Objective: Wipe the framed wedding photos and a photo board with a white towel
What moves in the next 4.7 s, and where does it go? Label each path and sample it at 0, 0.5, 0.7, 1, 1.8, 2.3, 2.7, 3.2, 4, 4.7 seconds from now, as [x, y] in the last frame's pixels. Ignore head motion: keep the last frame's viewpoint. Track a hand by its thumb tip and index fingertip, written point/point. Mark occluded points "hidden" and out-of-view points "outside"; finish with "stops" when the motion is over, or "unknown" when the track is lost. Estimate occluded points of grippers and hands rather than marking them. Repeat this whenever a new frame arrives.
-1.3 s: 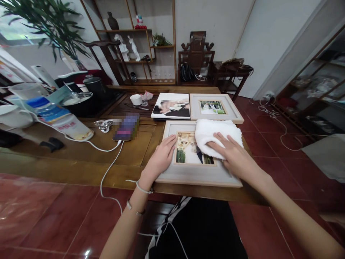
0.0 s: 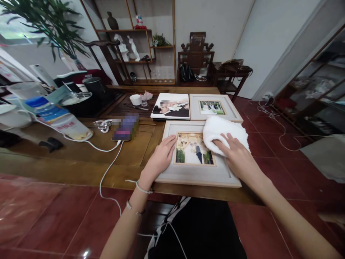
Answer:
white towel: [225, 135] [216, 161] [216, 148] [221, 136] [218, 133] [218, 159] [217, 140] [218, 148] [215, 129] [212, 146]
right hand: [234, 152]/[215, 140] [234, 186]/[201, 172] [233, 169]/[204, 157] [232, 155]/[210, 142] [229, 151]/[208, 138] [229, 183]/[202, 169] [229, 158]/[206, 146] [227, 169]/[204, 158] [224, 147]/[205, 135] [224, 166]/[200, 155]

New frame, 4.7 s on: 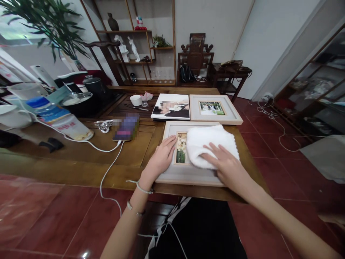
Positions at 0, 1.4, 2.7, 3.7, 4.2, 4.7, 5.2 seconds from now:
white towel: [212, 146] [213, 135] [206, 154] [204, 153] [203, 143] [201, 168] [200, 144]
right hand: [224, 166]/[200, 155] [218, 151]/[201, 143] [214, 176]/[191, 164] [214, 174]/[191, 163] [212, 162]/[191, 151] [221, 191]/[190, 181] [216, 162]/[193, 150]

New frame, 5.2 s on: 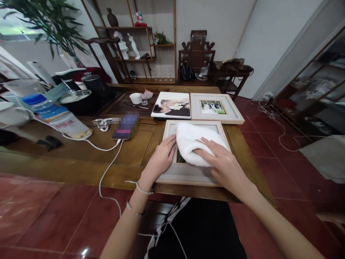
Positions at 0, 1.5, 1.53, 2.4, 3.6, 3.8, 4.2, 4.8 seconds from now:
white towel: [201, 144] [210, 140] [209, 140] [209, 145] [207, 152] [206, 150] [206, 144] [207, 148]
right hand: [217, 162]/[194, 150] [220, 156]/[198, 147] [220, 156]/[198, 147] [221, 162]/[197, 151] [216, 170]/[195, 161] [217, 169]/[195, 158] [215, 162]/[194, 151] [216, 168]/[194, 156]

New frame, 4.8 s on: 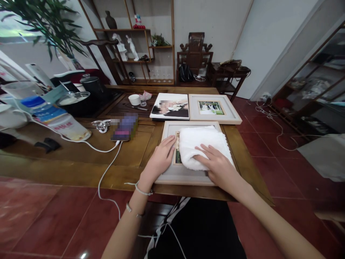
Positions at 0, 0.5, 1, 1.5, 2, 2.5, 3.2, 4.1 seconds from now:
white towel: [205, 148] [204, 137] [224, 122] [217, 132] [216, 153] [213, 149] [208, 126] [209, 124]
right hand: [214, 168]/[193, 156] [216, 154]/[193, 145] [236, 140]/[215, 129] [222, 147]/[204, 137] [225, 174]/[199, 160] [217, 169]/[195, 158] [208, 141]/[193, 131] [212, 136]/[194, 126]

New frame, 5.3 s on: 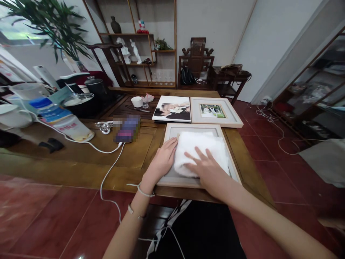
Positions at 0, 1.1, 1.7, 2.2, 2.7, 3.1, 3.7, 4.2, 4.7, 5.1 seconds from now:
white towel: [202, 153] [206, 163] [185, 130] [221, 120] [213, 126] [225, 170] [218, 129] [222, 179] [216, 127] [221, 179]
right hand: [204, 174]/[183, 165] [202, 182]/[185, 178] [194, 142]/[176, 137] [238, 130]/[220, 121] [215, 140]/[202, 132] [233, 194]/[206, 182] [214, 142]/[203, 131] [231, 206]/[201, 187] [216, 140]/[204, 130] [229, 208]/[199, 190]

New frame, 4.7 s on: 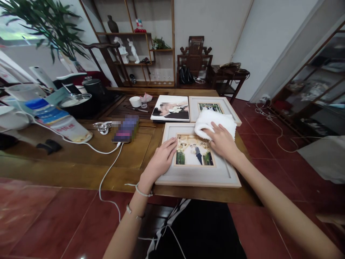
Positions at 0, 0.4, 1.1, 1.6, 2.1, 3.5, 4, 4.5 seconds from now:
white towel: [215, 126] [219, 177] [215, 138] [216, 151] [214, 145] [211, 153] [206, 140] [205, 154]
right hand: [215, 139]/[203, 129] [227, 206]/[197, 189] [216, 153]/[201, 144] [218, 171]/[199, 158] [214, 162]/[197, 152] [210, 172]/[190, 159] [205, 156]/[188, 147] [205, 174]/[185, 163]

